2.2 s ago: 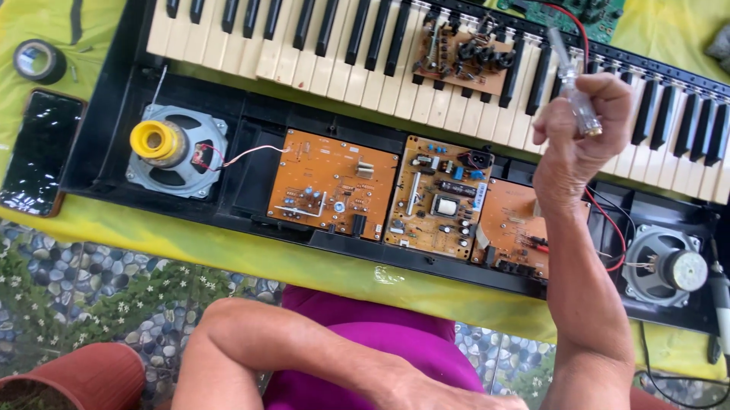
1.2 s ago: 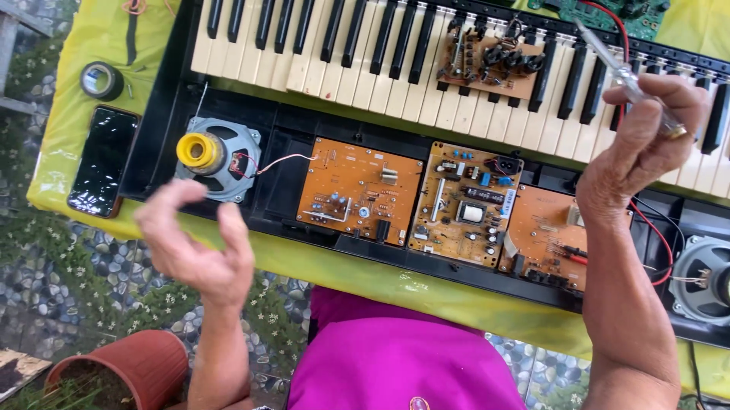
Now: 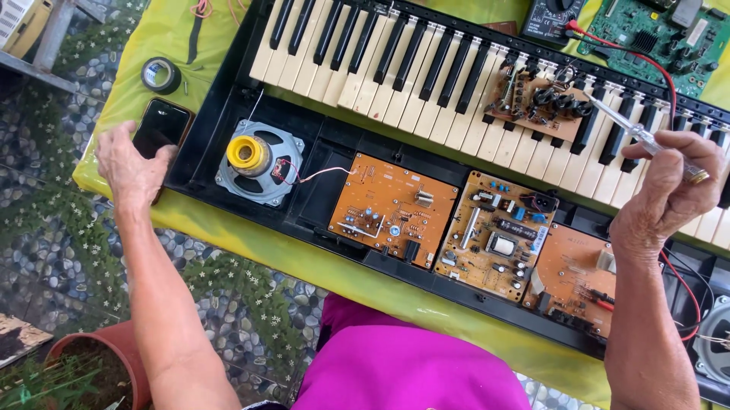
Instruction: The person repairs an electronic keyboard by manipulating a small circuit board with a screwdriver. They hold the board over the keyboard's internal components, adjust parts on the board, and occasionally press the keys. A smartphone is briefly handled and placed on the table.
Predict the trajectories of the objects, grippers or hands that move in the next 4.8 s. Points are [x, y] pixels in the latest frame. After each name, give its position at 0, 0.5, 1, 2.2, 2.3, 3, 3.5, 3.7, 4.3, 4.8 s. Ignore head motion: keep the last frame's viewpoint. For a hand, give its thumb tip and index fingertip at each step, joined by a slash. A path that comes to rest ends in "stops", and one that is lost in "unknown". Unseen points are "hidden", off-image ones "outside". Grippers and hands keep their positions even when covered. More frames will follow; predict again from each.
black smartphone: [155, 146] [155, 148] [154, 147] [155, 148] [155, 145] [111, 137] [110, 136] [118, 135] [129, 134] [137, 133]
left hand: [170, 150]/[133, 124] [178, 154]/[137, 120] [177, 158]/[134, 116] [172, 168]/[133, 134] [179, 168]/[126, 130] [155, 162]/[83, 134] [154, 148]/[87, 132] [159, 148]/[89, 127] [171, 146]/[94, 122] [177, 142]/[97, 123]
right hand: [674, 152]/[665, 141] [671, 151]/[661, 140] [666, 149]/[655, 141] [671, 149]/[658, 140] [670, 149]/[657, 140] [672, 154]/[653, 144] stops

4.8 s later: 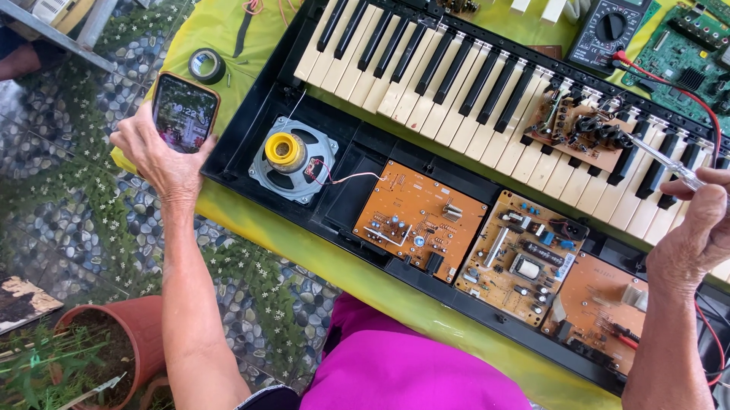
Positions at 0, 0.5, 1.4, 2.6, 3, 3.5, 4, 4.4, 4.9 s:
clear-handled tester screwdriver: [682, 172] [683, 173] [687, 175] [694, 174] [693, 175] [697, 173] [717, 170] outside outside
black smartphone: [184, 115] [189, 114] [196, 133] [198, 131] [198, 131] [203, 135] stops
left hand: [217, 127]/[147, 102] [220, 131]/[153, 102] [217, 138]/[181, 122] [219, 137]/[180, 115] [222, 136]/[180, 118] [211, 145]/[168, 104] [269, 105]/[286, 100] [527, 171]/[569, 88] [553, 146]/[591, 89]
right hand: [719, 192]/[696, 180] [721, 192]/[697, 179] [720, 188]/[702, 176] [725, 185]/[710, 176] [723, 186]/[711, 176] [729, 184]/[709, 175] outside outside outside

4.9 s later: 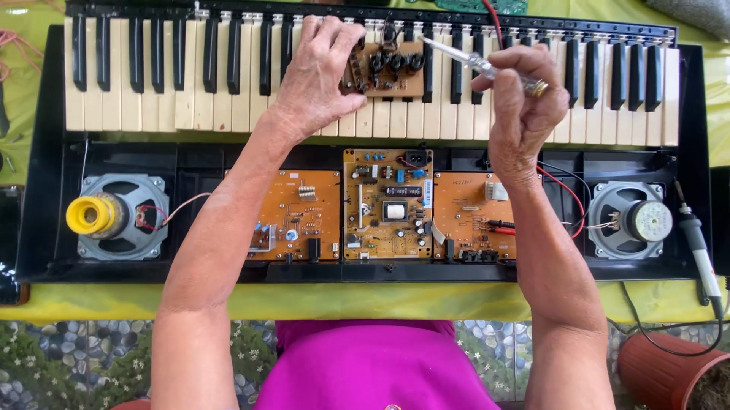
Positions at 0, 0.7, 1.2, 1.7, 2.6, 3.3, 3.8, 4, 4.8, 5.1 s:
clear-handled tester screwdriver: [482, 65] [471, 118] [471, 121] [457, 127] [447, 136] [437, 136] [454, 133] [449, 131] [459, 129] [466, 127]
small brown circuit board with knobs: [382, 68] [388, 113] stops
left hand: [364, 97]/[359, 31] [368, 139]/[379, 81] [365, 141]/[373, 81] [357, 144]/[370, 81] [357, 141]/[364, 72] [357, 141]/[364, 79] stops
right hand: [504, 70]/[493, 61] [478, 108]/[463, 112] [476, 116]/[465, 117] [450, 130]/[446, 124] [448, 148]/[442, 138] [429, 147]/[428, 133] [453, 140]/[448, 132] [446, 138]/[441, 130] [456, 134]/[454, 127] [464, 128]/[461, 126]

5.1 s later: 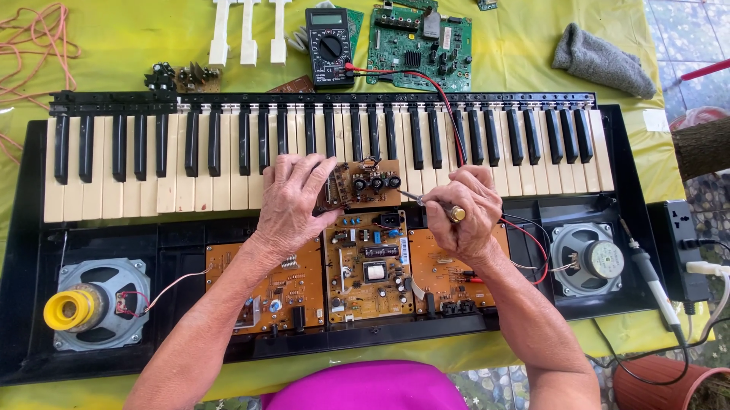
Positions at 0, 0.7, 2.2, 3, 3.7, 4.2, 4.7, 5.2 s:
clear-handled tester screwdriver: [430, 203] [423, 206] [412, 213] [401, 216] [381, 219] [414, 208] stops
right hand: [428, 206]/[426, 201] [423, 211]/[419, 203] [415, 218]/[411, 210] [391, 229]/[399, 211] [382, 227]/[394, 216] [413, 205]/[423, 206] [399, 207]/[408, 206] [404, 209]/[414, 209]

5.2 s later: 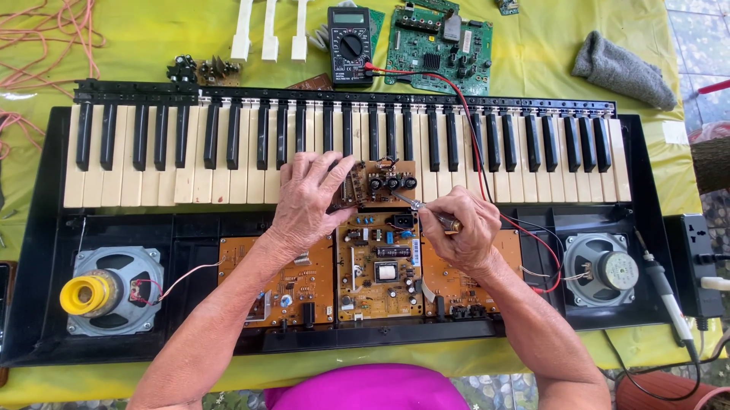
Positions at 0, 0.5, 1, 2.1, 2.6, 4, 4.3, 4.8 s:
clear-handled tester screwdriver: [425, 211] [440, 211] [435, 206] [446, 205] [444, 209] [431, 211] [427, 210] [416, 211]
right hand: [419, 209]/[428, 209] [442, 208]/[448, 211] [432, 202]/[440, 206] [445, 199]/[454, 206] [441, 205]/[450, 210] [423, 208]/[432, 207] [423, 210]/[430, 208] [413, 212]/[420, 211]

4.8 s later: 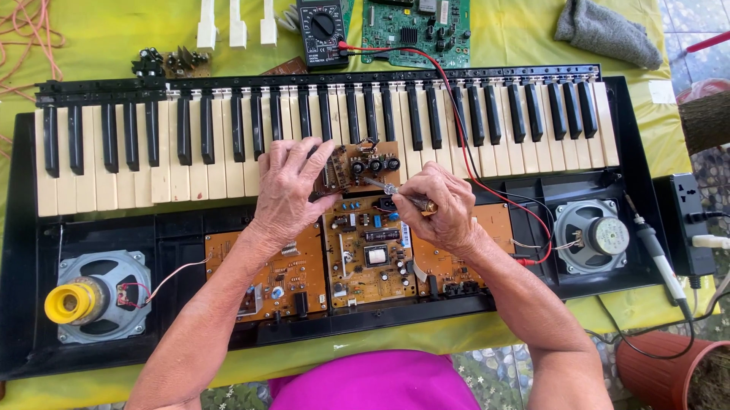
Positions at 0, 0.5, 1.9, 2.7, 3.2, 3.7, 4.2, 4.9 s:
clear-handled tester screwdriver: [397, 192] [406, 196] [425, 199] [452, 198] [450, 199] [458, 197] [431, 193] [415, 196]
right hand: [394, 193]/[401, 191] [398, 197]/[401, 193] [407, 205]/[416, 192] [434, 209]/[443, 192] [438, 200]/[443, 195] [459, 199]/[457, 196] [423, 199]/[428, 186] [407, 205]/[410, 192]

